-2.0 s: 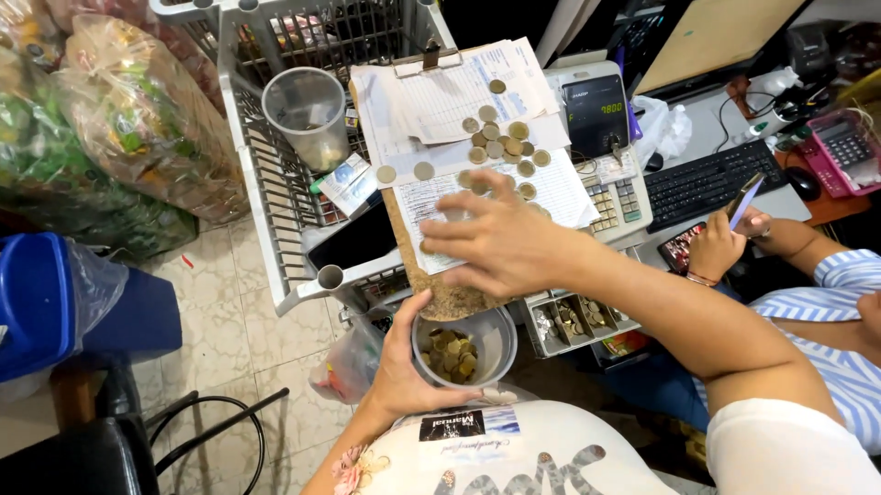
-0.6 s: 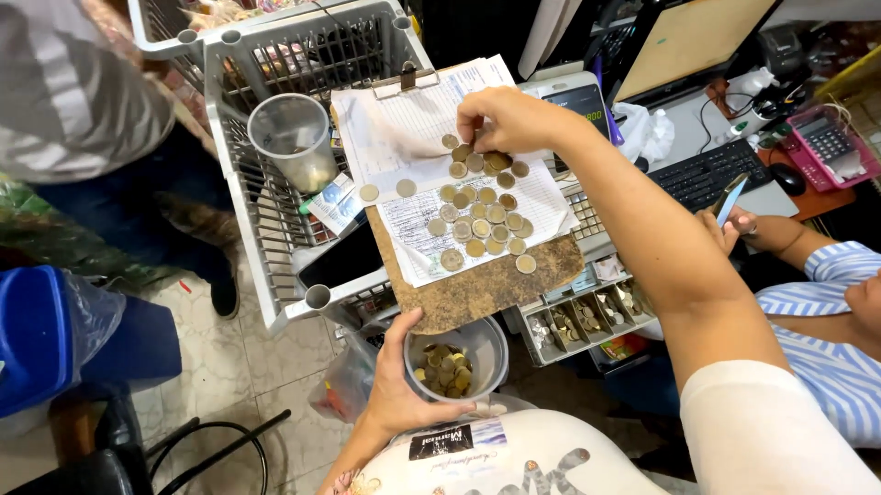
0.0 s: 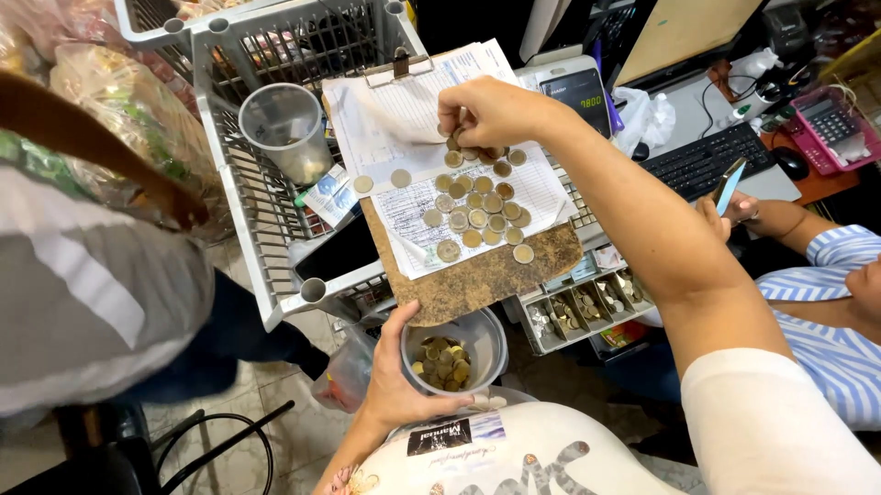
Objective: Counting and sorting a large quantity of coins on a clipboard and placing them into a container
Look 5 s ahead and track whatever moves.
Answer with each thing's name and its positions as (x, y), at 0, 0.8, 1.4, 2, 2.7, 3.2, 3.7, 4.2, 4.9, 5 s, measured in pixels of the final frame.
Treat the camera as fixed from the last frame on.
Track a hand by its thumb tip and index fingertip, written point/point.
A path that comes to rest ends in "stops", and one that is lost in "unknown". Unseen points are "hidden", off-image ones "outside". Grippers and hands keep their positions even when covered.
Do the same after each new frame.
clear plastic cup with colorful label, holding coins: (453, 353) (451, 361) (166, 332) (271, 202) (272, 200) (276, 190) stops
left hand: (465, 398)/(413, 306) (467, 407)/(408, 311) (211, 361)/(127, 347) (283, 221)/(240, 227) (292, 236)/(246, 204) (213, 290)/(169, 273) (466, 357)/(475, 359) (504, 346)/(510, 356) (523, 342)/(528, 345) (545, 340)/(545, 347)
right hand: (467, 137)/(453, 135) (438, 261)/(435, 260) (519, 266)/(505, 248) (534, 236)/(535, 224) (497, 282)/(520, 201) (465, 330)/(459, 235) (534, 310)/(530, 217) (621, 259)/(619, 254) (545, 353)/(547, 307) (544, 349)/(546, 304)

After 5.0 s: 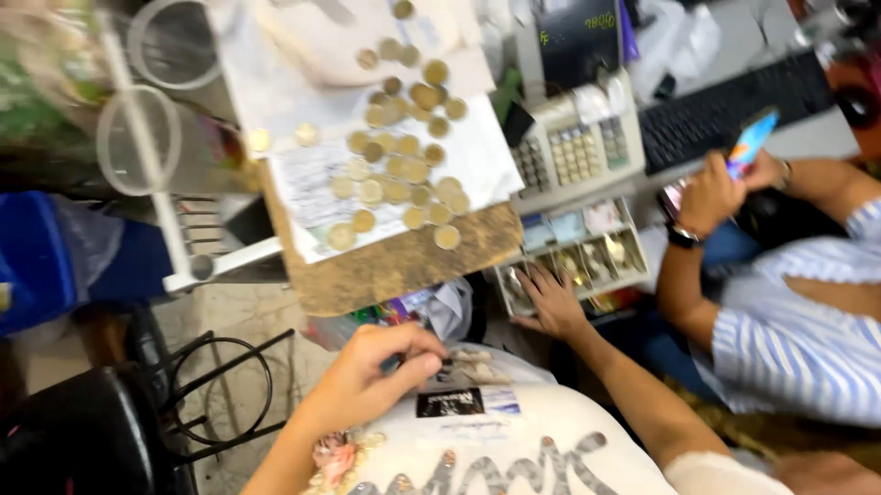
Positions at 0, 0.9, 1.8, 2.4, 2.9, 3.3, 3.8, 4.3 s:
clear plastic cup with colorful label, holding coins: (168, 144) (168, 144) (168, 144) outside (208, 394) (379, 344) (413, 325) (403, 327)
left hand: (438, 359)/(444, 362) (431, 253)/(396, 130) (216, 191)/(160, 168) outside (279, 423)/(143, 382) (411, 374)/(347, 313) (445, 357)/(375, 276) (438, 353)/(376, 276)
right hand: (510, 319)/(518, 271) (517, 306)/(523, 293) (545, 237)/(544, 252) (351, 230)/(395, 223) (437, 193)/(403, 151) (441, 319)/(423, 244) (423, 317)/(400, 239) (410, 348)/(382, 254)

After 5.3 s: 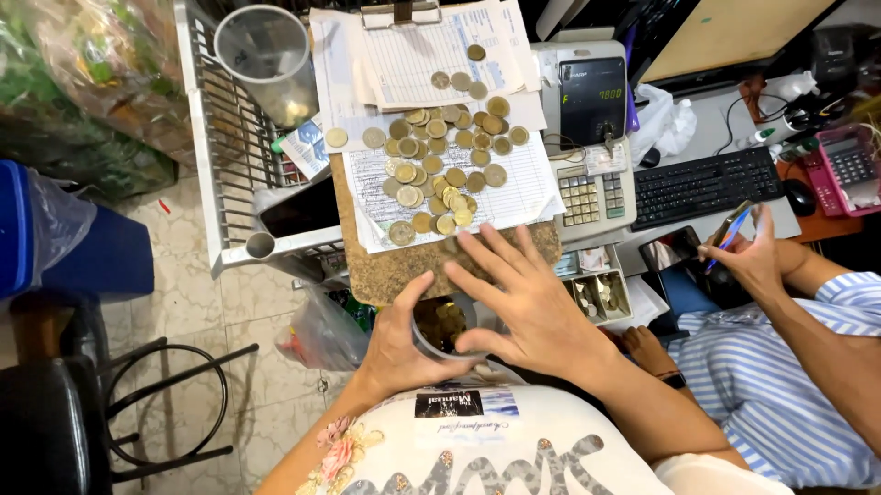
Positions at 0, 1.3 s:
right hand: (461, 347)/(445, 262) (453, 306)/(445, 226)

